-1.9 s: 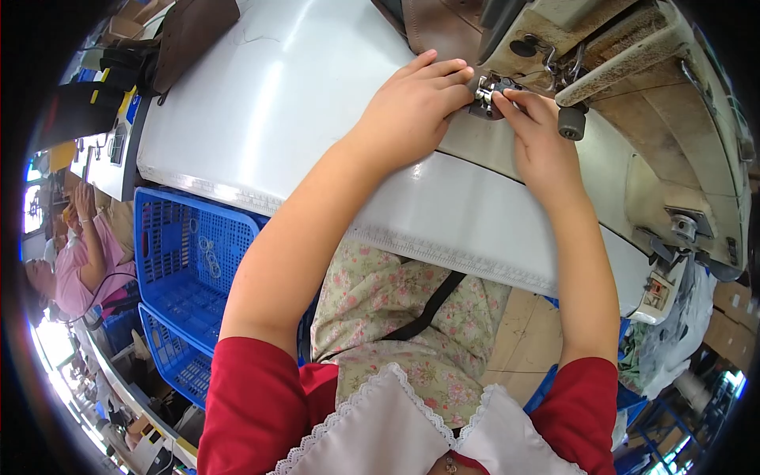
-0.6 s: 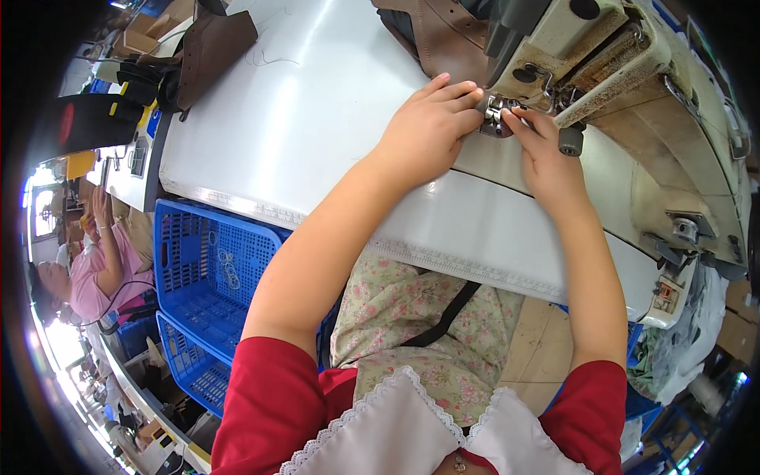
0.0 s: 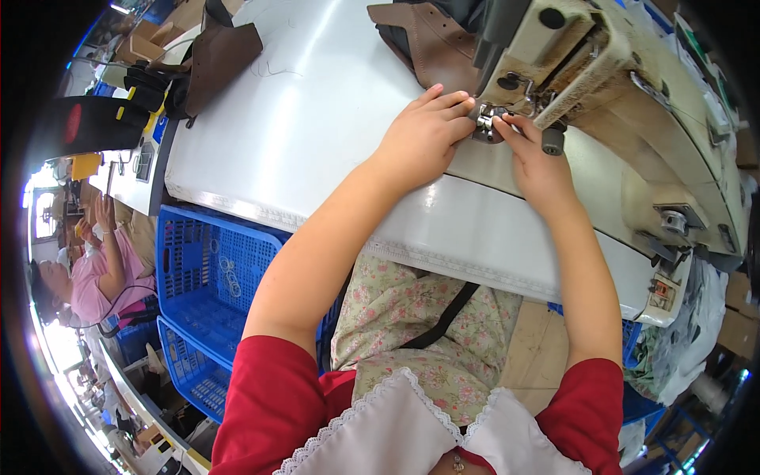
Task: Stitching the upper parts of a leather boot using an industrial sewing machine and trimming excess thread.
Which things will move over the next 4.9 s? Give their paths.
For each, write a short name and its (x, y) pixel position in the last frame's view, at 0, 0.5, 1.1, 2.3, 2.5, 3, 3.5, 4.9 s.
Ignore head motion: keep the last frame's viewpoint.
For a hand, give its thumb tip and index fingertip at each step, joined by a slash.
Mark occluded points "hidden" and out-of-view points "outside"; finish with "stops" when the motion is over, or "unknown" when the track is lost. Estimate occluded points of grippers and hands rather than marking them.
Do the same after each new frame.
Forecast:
brown leather boot upper: (439, 47) (410, 39) (408, 42) (346, 92) (339, 91) (326, 89) (328, 90) (324, 109)
orange thread snips: (660, 291) (660, 291) (660, 291) (571, 275) (502, 241) (431, 140) (427, 139) (420, 125)
gray sewing machine handwheel: hidden (735, 249) (723, 228) (737, 257) (737, 257) (737, 257) (737, 257) hidden
left hand: (452, 136)/(472, 124) (428, 106)/(453, 98) (431, 108)/(451, 98) (376, 161)/(392, 116) (362, 168)/(379, 122) (346, 173)/(362, 123) (349, 173)/(366, 122) (333, 204)/(348, 158)
right hand: (518, 149)/(495, 123) (746, 254)/(751, 247) (740, 220)/(733, 224) (591, 263)/(585, 253) (511, 223)/(498, 223) (441, 155)/(438, 134) (439, 154)/(435, 142) (408, 132)/(420, 114)

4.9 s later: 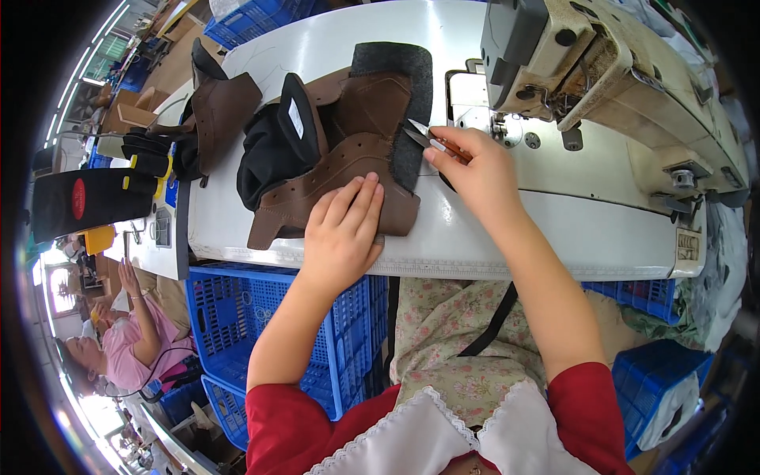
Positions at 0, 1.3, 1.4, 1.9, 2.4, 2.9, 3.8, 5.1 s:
brown leather boot upper: (342, 145) (257, 192) (257, 197) (247, 208) (261, 211) (269, 212) (260, 351) (298, 318)
brown leather boot upper: (217, 115) (217, 115) (217, 115) (217, 115) (217, 115) (217, 115) (217, 115) (208, 170)
orange thread snips: (437, 142) (418, 177) (394, 173) (356, 205) (347, 260) (371, 249) (477, 192) (677, 244)
left hand: (370, 235)/(378, 188) (205, 289)/(186, 240) (203, 296)/(181, 245) (199, 308)/(178, 257) (224, 324)/(205, 260) (244, 323)/(216, 260) (233, 394)/(224, 375) (230, 255)/(214, 238)
right hand: (429, 152)/(435, 132) (414, 200)/(418, 157) (392, 195)/(395, 149) (363, 215)/(365, 175) (360, 275)/(355, 231) (379, 263)/(377, 220) (470, 203)/(472, 180) (682, 249)/(681, 240)

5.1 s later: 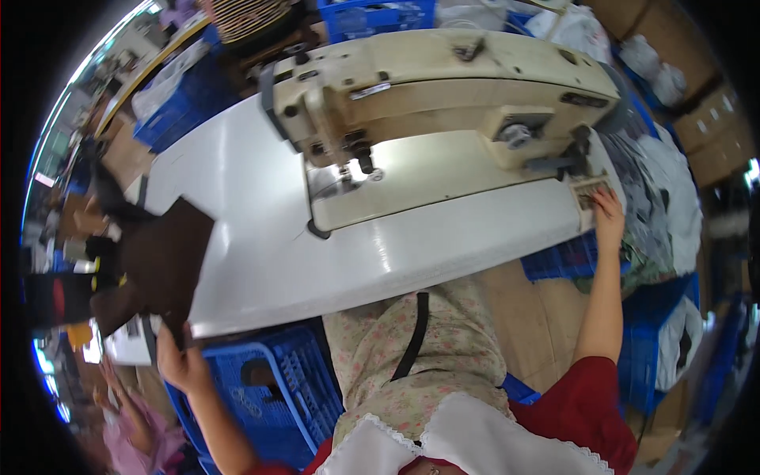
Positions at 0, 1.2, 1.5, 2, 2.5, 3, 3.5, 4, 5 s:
brown leather boot upper: (154, 261) (312, 302) (323, 341) (346, 348) (367, 356) (376, 354) (350, 308) (361, 323) (362, 266)
left hand: (183, 325)/(169, 313) (317, 400)/(325, 389) (249, 375)/(222, 338) (270, 348)/(279, 313) (299, 332)/(302, 318) (308, 332)/(314, 319) (286, 317)/(287, 301) (272, 347)/(311, 309) (339, 238)/(322, 244)
right hand: (598, 202)/(593, 194) (307, 297)/(289, 272) (359, 327)/(335, 301) (372, 357)/(355, 321) (375, 380)/(358, 325) (388, 370)/(372, 326) (435, 235)/(395, 256) (464, 299)/(433, 265) (408, 218)/(411, 205)

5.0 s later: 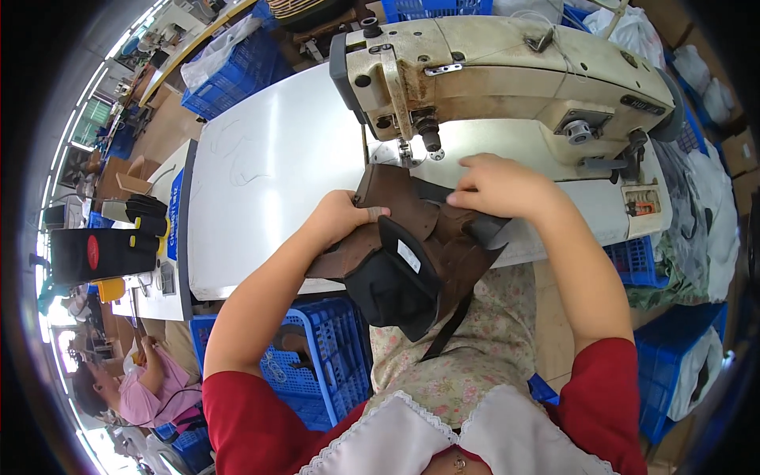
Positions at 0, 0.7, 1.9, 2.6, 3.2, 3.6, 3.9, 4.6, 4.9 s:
left hand: (389, 213)/(371, 218) (425, 179)/(392, 228) (386, 228)/(401, 196) (384, 228)/(406, 196) (386, 228)/(407, 195) (390, 227)/(407, 195) (386, 228)/(410, 194) (385, 224)/(407, 192) (385, 208)/(406, 179)
right hand: (460, 200)/(464, 187) (442, 225)/(443, 222) (434, 202)/(440, 178) (440, 197)/(426, 172) (438, 193)/(439, 182) (422, 187)/(427, 167) (435, 188)/(435, 176) (428, 185)/(428, 176) (426, 173)/(426, 165)

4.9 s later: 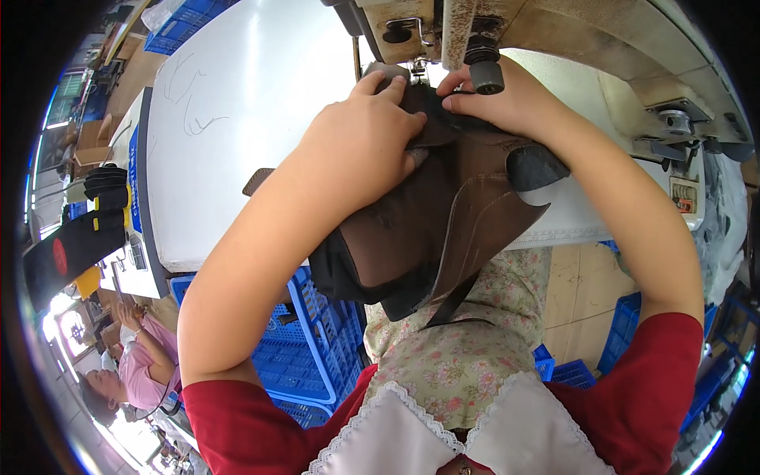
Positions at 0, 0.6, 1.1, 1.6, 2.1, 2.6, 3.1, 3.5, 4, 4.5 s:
left hand: (389, 157)/(420, 115) (394, 148)/(420, 109) (396, 147)/(419, 109) (396, 148)/(419, 110) (402, 146)/(421, 110) (402, 146)/(420, 110) (402, 146)/(422, 107) (401, 150)/(425, 109) (391, 153)/(419, 121) (402, 134)/(423, 107)
right hand: (448, 109)/(447, 97) (447, 101)/(449, 92) (448, 102)/(448, 92) (450, 98)/(446, 90) (445, 98)/(447, 92) (448, 98)/(447, 90) (447, 98)/(446, 90) (450, 102)/(443, 86) (462, 128)/(465, 121) (479, 109)/(468, 104)

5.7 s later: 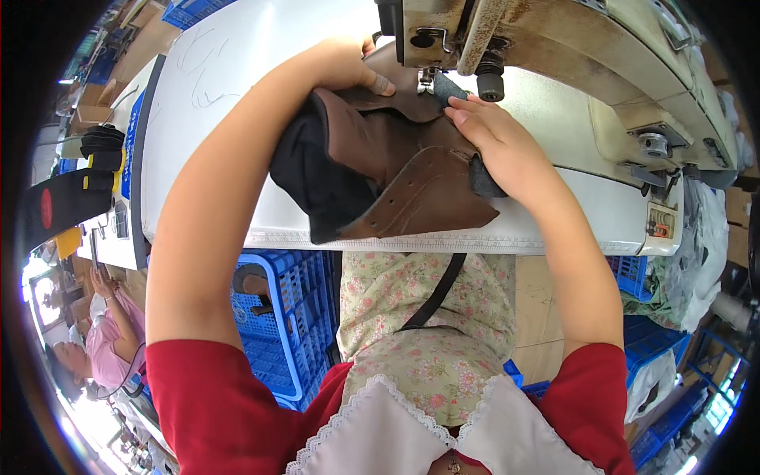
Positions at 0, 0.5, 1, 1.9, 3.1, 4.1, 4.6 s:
brown leather boot upper: (386, 154) (372, 142) (361, 133) (367, 122) (358, 100) (354, 87) (353, 76)
left hand: (394, 94)/(370, 64) (389, 88)/(355, 62) (328, 46)/(313, 44) (415, 166)/(435, 138) (395, 145)/(416, 127) (372, 131)/(409, 118) (371, 115)/(405, 106)
right hand: (458, 115)/(451, 111) (455, 113)/(446, 120) (460, 120)/(449, 117) (464, 125)/(448, 108) (460, 135)/(443, 110) (444, 140)/(439, 118) (441, 134)/(437, 108)

